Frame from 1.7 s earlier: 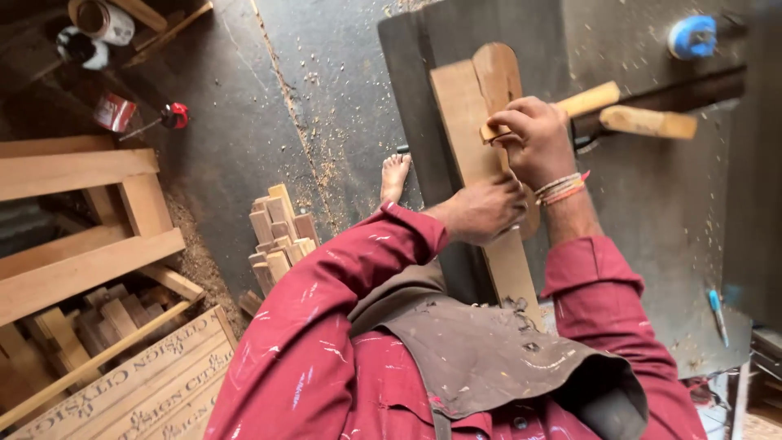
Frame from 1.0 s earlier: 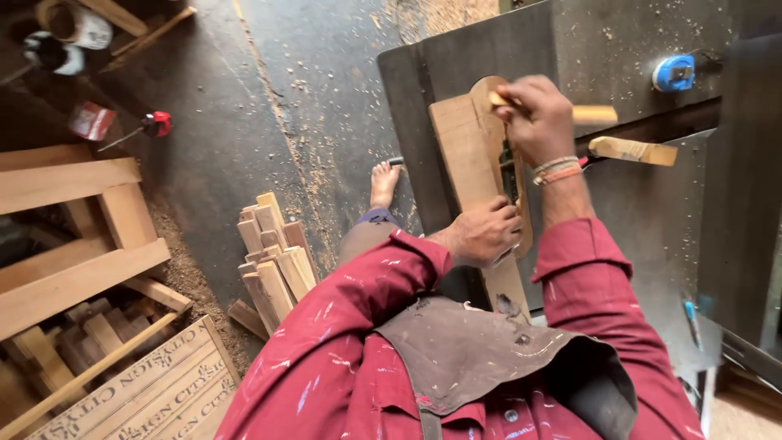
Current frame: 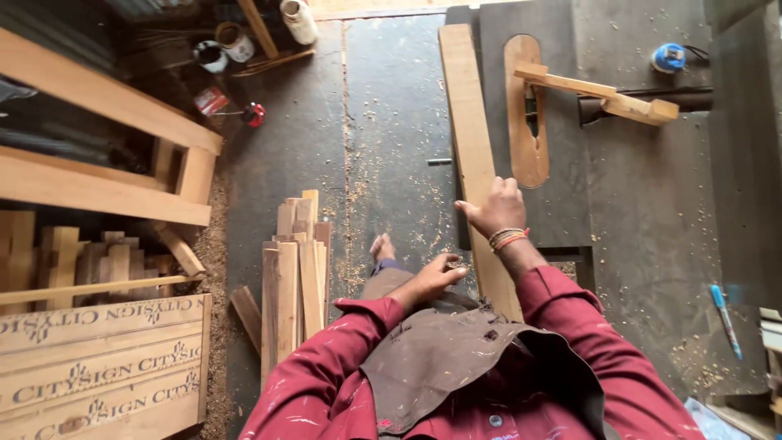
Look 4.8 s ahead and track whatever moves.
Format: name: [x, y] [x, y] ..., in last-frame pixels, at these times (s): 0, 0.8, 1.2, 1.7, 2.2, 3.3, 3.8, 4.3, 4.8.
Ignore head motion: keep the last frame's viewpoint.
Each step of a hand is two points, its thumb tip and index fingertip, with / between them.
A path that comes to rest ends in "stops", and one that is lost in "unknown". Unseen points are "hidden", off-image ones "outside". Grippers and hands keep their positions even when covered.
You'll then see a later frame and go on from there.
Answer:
light planed wooden plank: [477, 171] [356, 323] [301, 319] [311, 310] [335, 310] stops
greyish wooden plank with a dark knot hole: hidden hidden hidden hidden hidden outside outside outside [640, 101]
left hand: [463, 271]/[457, 256] [418, 408]/[406, 390] outside outside outside [439, 99]/[443, 92] outside [429, 94]/[422, 59] [476, 222]/[457, 185]
right hand: [459, 206]/[498, 185] [401, 308]/[422, 302] [343, 337]/[374, 326] [344, 335]/[370, 328] [390, 379]/[397, 369] unknown

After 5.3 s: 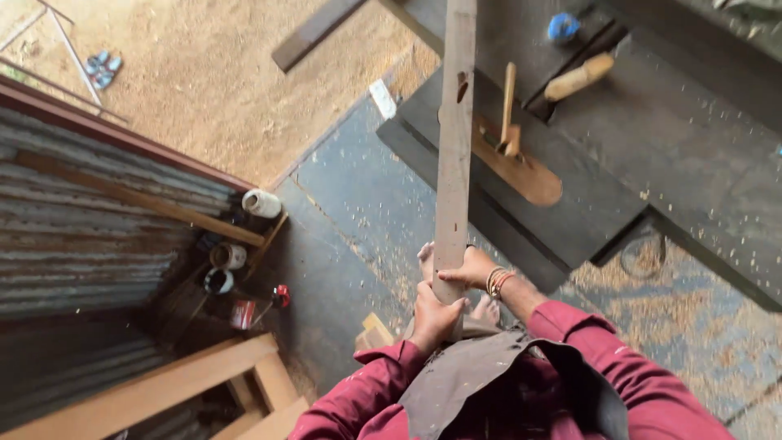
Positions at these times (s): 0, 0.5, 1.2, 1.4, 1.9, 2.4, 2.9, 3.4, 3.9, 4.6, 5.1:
greyish wooden plank with a dark knot hole: [456, 134] [489, 175] [539, 206] [548, 216] [506, 235] [461, 209] [443, 192] [431, 192] [438, 190] [430, 172] [440, 160]
wooden marking gauge with a long stem: [508, 110] [508, 110] [508, 110] [508, 110] [508, 110] [508, 110] [508, 110] [442, 136] [434, 110] [401, 70] [490, 97]
left hand: [465, 300]/[432, 279] [502, 351]/[495, 333] [538, 382]/[534, 371] [507, 359]/[504, 351] [541, 399]/[534, 386] [488, 283]/[481, 257] [506, 274]/[514, 248] [414, 175]/[412, 151] [423, 156]/[423, 153] [416, 167]/[421, 153] [422, 157]/[427, 158]
right hand: [438, 274]/[438, 255] [483, 327]/[525, 308] [547, 353]/[585, 331] [565, 366]/[603, 340] [614, 352]/[623, 307] [633, 367]/[590, 360] [630, 335]/[625, 328] [488, 196]/[473, 188] [466, 186]/[461, 168] [427, 173]/[426, 162] [500, 213]/[502, 200]

